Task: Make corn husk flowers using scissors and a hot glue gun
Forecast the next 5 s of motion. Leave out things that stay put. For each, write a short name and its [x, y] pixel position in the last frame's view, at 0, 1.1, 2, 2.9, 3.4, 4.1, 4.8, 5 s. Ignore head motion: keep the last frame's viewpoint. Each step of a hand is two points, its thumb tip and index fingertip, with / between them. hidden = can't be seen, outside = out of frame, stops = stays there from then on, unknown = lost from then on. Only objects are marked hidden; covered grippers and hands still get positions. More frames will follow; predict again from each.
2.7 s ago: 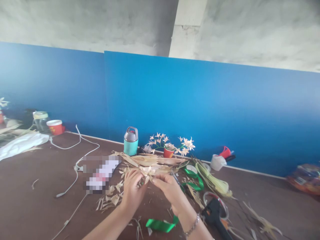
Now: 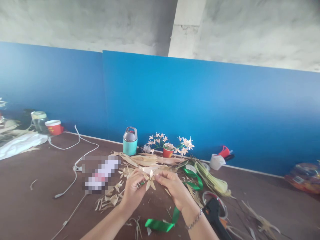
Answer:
small corn husk flower: [150, 179] [147, 176] [147, 176] [151, 169] [149, 171] [146, 173] [143, 167] [143, 165]
black-handled scissors: hidden hidden hidden hidden hidden [181, 194] [174, 182] [169, 191]
left hand: [149, 179]/[150, 185] [144, 177]/[144, 185] [146, 178]/[145, 183] [140, 170]/[142, 168] unknown
right hand: [155, 175]/[155, 180] [150, 180]/[150, 187] [151, 185]/[154, 184] [156, 173]/[156, 175] [155, 172]/[155, 175] [180, 183]/[179, 187] [175, 184]/[172, 183] [170, 195]/[165, 189]

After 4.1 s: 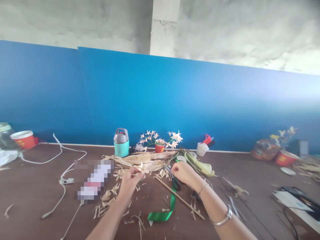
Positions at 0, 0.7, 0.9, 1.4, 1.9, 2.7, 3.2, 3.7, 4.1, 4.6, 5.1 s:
small corn husk flower: [142, 171] [138, 165] [138, 164] [142, 170] [142, 170] [134, 170] [138, 178] [138, 178] hidden hidden hidden
black-handled scissors: [175, 183] [168, 173] [164, 182] [161, 183] [161, 182] [165, 182] stops
left hand: [144, 172]/[142, 176] [139, 167]/[141, 167] [138, 168]/[140, 167] [144, 172]/[142, 174] [145, 173]/[144, 176] [129, 171]/[131, 170] [129, 170]/[134, 165] [163, 193]/[161, 188] [155, 186]/[154, 180] [155, 187]/[154, 179] [149, 179]/[148, 171]
right hand: [174, 173]/[173, 176] [169, 175]/[166, 175] [165, 185]/[161, 181] [168, 187]/[159, 181] [166, 186]/[157, 182] [171, 189]/[168, 181] [171, 188]/[168, 177] [172, 184]/[168, 179] stops

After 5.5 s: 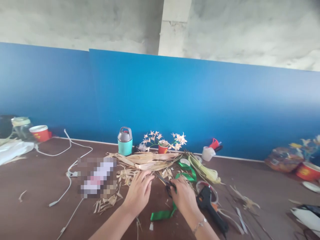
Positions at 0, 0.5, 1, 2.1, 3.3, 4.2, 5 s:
black-handled scissors: [167, 185] [166, 186] hidden [167, 186] [160, 186] [158, 189] [161, 186]
wide dried corn husk: [142, 158] [142, 158] [143, 158] [125, 167] [134, 172] [134, 172] [139, 174]
left hand: [149, 182]/[155, 179] [154, 195]/[160, 197] [152, 191]/[156, 197] [133, 164]/[134, 163] [141, 170]/[144, 168] [140, 169]/[141, 167] [147, 174]/[149, 174]
right hand: [174, 187]/[171, 183] [172, 184]/[168, 184] [156, 163]/[153, 160] [172, 193]/[170, 183] [157, 190]/[157, 189] [152, 192]/[155, 191] [153, 189]/[157, 187]

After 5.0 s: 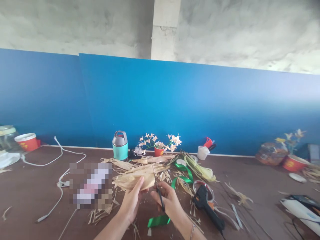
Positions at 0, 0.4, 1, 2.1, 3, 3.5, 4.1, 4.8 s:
black-handled scissors: [158, 189] [159, 189] [174, 180] [154, 194] [167, 188] [167, 184] [171, 181] [155, 197]
wide dried corn husk: [134, 178] [135, 178] [150, 184] [147, 174] [153, 173] [148, 174] [151, 174] [133, 165]
left hand: [144, 178]/[145, 177] [144, 178]/[147, 179] [155, 191]/[155, 183] [150, 183]/[151, 181] [151, 180]/[150, 187] [150, 183]/[152, 185] [152, 184]/[152, 189] [137, 173]/[135, 177]
right hand: [149, 193]/[154, 191] [151, 189]/[156, 191] [164, 182]/[168, 177] [156, 204]/[151, 193] [166, 192]/[164, 182] [157, 188]/[163, 180] [163, 182]/[164, 181] [149, 204]/[150, 203]

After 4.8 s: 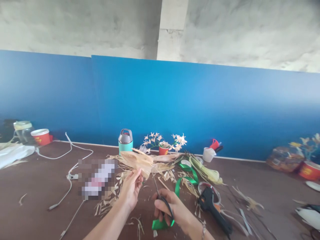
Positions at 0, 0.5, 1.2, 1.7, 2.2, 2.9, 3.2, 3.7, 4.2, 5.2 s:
wide dried corn husk: [138, 162] [148, 166] [149, 167] [149, 167] [150, 167] [150, 167] [151, 166] [152, 166] [152, 167] [148, 167]
left hand: [142, 170]/[139, 174] [149, 174]/[145, 182] [149, 174]/[144, 181] [149, 174]/[144, 182] [149, 173]/[145, 181] [149, 173]/[147, 182] [148, 173]/[149, 180] [149, 174]/[151, 176] [149, 174]/[150, 177] [148, 173]/[147, 177]
right hand: [154, 201]/[154, 201] [155, 197]/[156, 196] [157, 197]/[157, 196] [156, 197]/[157, 197] [157, 199]/[158, 197] [157, 200]/[158, 198] [158, 200]/[158, 198] [159, 202]/[159, 200] [159, 202]/[160, 200] [158, 206]/[158, 203]

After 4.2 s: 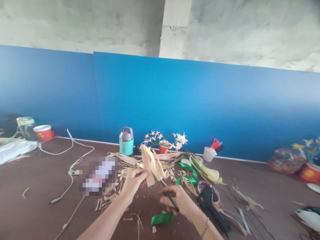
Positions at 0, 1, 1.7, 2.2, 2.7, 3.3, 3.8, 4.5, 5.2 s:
wide dried corn husk: [152, 165] [149, 165] [146, 170] [145, 171] [146, 171] [145, 171] [144, 170] stops
left hand: [149, 172]/[150, 174] [148, 170]/[148, 175] [147, 170]/[146, 170] [146, 170]/[145, 169] [147, 170]/[146, 170] [147, 170]/[143, 173] [146, 170]/[144, 173] [145, 170]/[144, 171] [144, 170]/[142, 174]
right hand: [159, 199]/[159, 197] [157, 203]/[157, 200] [159, 209]/[158, 206] [159, 209]/[158, 205] [159, 210]/[159, 206] [159, 209]/[158, 205] [159, 207]/[158, 204] [157, 206]/[156, 203] [156, 206]/[156, 203]

